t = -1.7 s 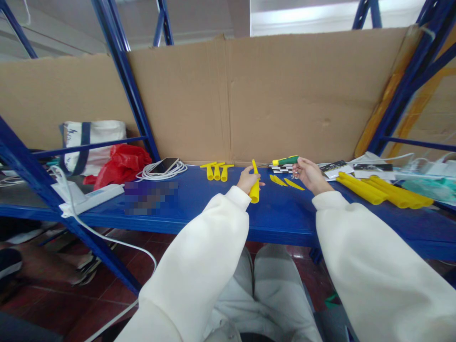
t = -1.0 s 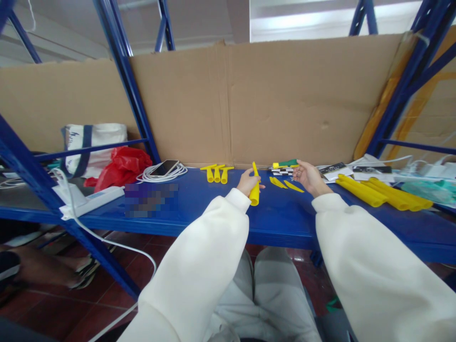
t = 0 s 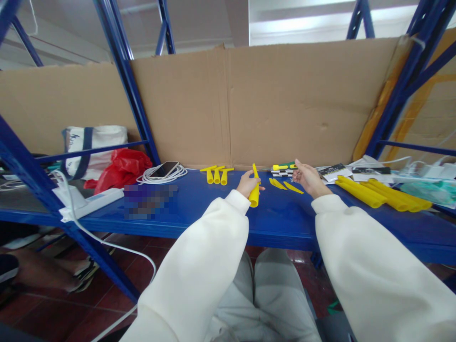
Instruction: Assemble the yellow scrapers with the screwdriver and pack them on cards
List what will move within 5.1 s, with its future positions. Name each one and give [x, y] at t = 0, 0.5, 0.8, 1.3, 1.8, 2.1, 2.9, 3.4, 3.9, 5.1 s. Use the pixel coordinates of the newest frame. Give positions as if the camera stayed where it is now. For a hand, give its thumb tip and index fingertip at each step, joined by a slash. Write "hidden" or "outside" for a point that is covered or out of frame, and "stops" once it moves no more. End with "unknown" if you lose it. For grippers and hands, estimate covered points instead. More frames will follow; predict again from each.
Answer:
green and yellow screwdriver: [284, 167] [284, 167] [284, 165] [286, 162] [291, 161] [299, 162] [303, 182] [302, 191] [308, 190] [308, 190]
yellow scraper: [255, 191] [255, 191] [255, 191] [255, 192] [262, 193] [267, 189] [252, 188] [248, 189] stops
left hand: [260, 179]/[254, 170] [260, 180]/[254, 171] [260, 179]/[254, 169] [261, 178]/[257, 168] [266, 180]/[262, 168] [273, 179]/[266, 171] [253, 183]/[251, 174] [253, 180]/[255, 172] [269, 157]/[272, 157] [269, 157]/[269, 155]
right hand: [292, 155]/[297, 166] [292, 154]/[298, 167] [292, 155]/[297, 164] [295, 152]/[299, 161] [303, 150]/[310, 160] [315, 154]/[321, 160] [313, 176]/[314, 178] [306, 183]/[306, 187] [288, 167]/[289, 167] [289, 159]/[293, 155]

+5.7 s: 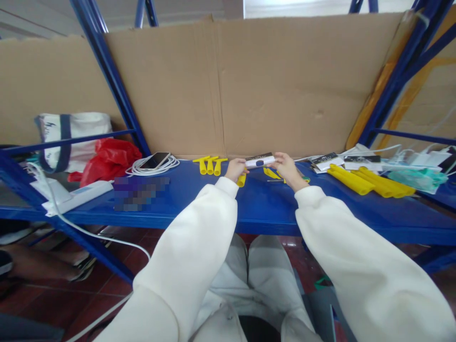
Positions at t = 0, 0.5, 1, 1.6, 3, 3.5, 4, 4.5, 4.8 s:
yellow scraper: [242, 180] [242, 180] [242, 180] [242, 180] [234, 163] [232, 165] [233, 169] [261, 182] [263, 187]
black and white packaging card: [260, 161] [257, 159] [258, 167] [258, 170] [259, 160] [255, 161] stops
right hand: [270, 165]/[272, 154] [266, 168]/[266, 161] [266, 177]/[266, 176] [267, 176]/[268, 179] [267, 162]/[267, 162] [264, 162]/[265, 163] stops

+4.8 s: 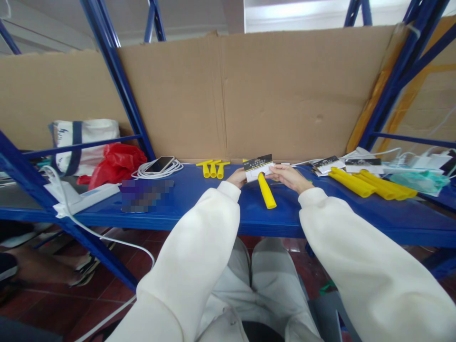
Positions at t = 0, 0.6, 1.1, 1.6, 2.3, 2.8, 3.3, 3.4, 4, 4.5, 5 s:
yellow scraper: [266, 189] [273, 187] [280, 185] [278, 186] [275, 184] [276, 187] [279, 188] [280, 189] [314, 169] [368, 166] [372, 180]
black and white packaging card: [259, 167] [261, 162] [262, 161] [259, 166] [257, 166] [253, 169] [255, 170] [258, 170] [289, 145] [352, 147] [344, 162]
left hand: [261, 167]/[260, 163] [250, 161]/[259, 160] [255, 161]/[255, 165] [253, 171]/[252, 169] [251, 169]/[248, 166] [246, 171]/[240, 162] [246, 172]/[241, 164] [246, 171]/[241, 163] [248, 171]/[243, 164] [250, 172]/[244, 164] [251, 174]/[249, 167]
right hand: [266, 169]/[265, 168] [269, 165]/[269, 164] [273, 166]/[274, 163] [270, 168]/[270, 164] [268, 169]/[268, 163] [261, 179]/[259, 167] [264, 181]/[256, 178] [266, 182]/[257, 179] [294, 160]/[284, 155] [359, 163]/[348, 161] [349, 171]/[342, 166]

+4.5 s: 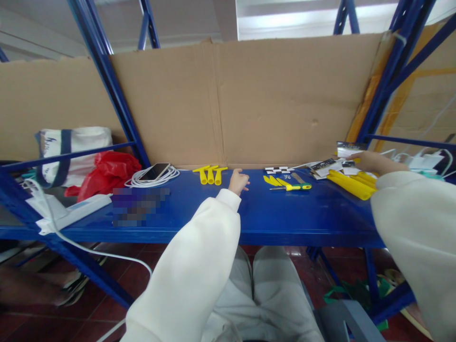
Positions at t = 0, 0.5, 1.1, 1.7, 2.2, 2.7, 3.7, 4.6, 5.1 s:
yellow scraper: [365, 168] [370, 182] stops
black and white packaging card: [348, 149] [341, 165] stops
yellow scraper: [218, 176] [218, 176] [218, 176] [219, 174] [226, 174] [247, 184] [251, 185] stops
left hand: [248, 177]/[242, 169] [249, 179]/[247, 171] [250, 181]/[255, 181] [230, 184]/[221, 170] [235, 181]/[237, 179] [248, 182]/[247, 186] [254, 184]/[250, 187] stops
right hand: [356, 165]/[345, 163] [346, 173]/[340, 168] [290, 164]/[284, 163] [285, 177]/[279, 180] [284, 179]/[279, 181] [284, 179]/[279, 182] [297, 184]/[295, 184] [293, 176]/[306, 177] [297, 178]/[306, 176]

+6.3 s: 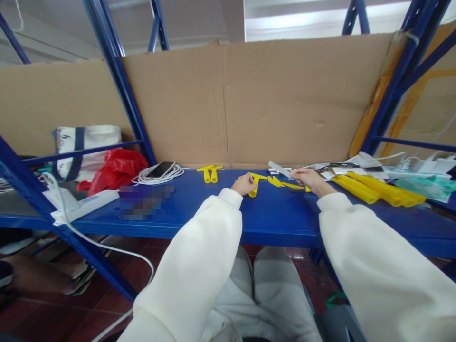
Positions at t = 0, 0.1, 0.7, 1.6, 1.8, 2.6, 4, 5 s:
yellow scraper: [255, 185] [255, 185] [255, 182] [261, 177] [261, 175] [263, 177] [248, 183] [249, 183]
metal scraper blade: [280, 170] [275, 171] [265, 174] [279, 166] [278, 166] [281, 168] [267, 178] [268, 178]
left hand: [256, 186]/[254, 184] [255, 186]/[253, 183] [254, 188]/[251, 183] [257, 182]/[260, 176] [256, 181]/[259, 175] [259, 181]/[262, 176] stops
right hand: [288, 174]/[289, 176] [284, 175]/[286, 177] [274, 184]/[275, 184] [286, 175]/[286, 174] [282, 176]/[285, 175] [281, 172]/[282, 173] [291, 182]/[292, 181] [285, 183]/[285, 184]

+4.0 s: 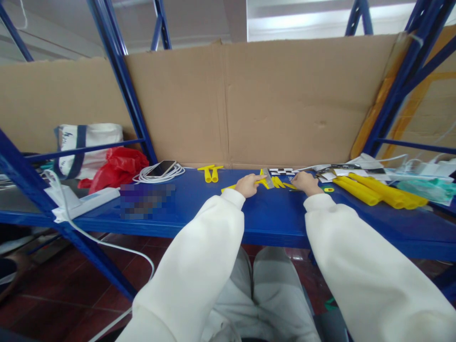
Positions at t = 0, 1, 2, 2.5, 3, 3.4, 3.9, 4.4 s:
yellow plastic clamp plate: [291, 186] [287, 184] [273, 172] [267, 173] [264, 175] [264, 177] [266, 177] [270, 181]
left hand: [257, 185]/[266, 177] [257, 185]/[264, 176] [258, 186]/[262, 171] [258, 186]/[260, 169] [258, 186]/[260, 168] [258, 186]/[261, 169] [258, 184]/[266, 176] [261, 186]/[269, 182]
right hand: [292, 182]/[293, 182] [286, 184]/[286, 185] [270, 169]/[271, 172] [267, 176]/[272, 173] [265, 178]/[267, 176] [267, 179]/[263, 179] [270, 172]/[267, 172] [267, 175]/[272, 179]

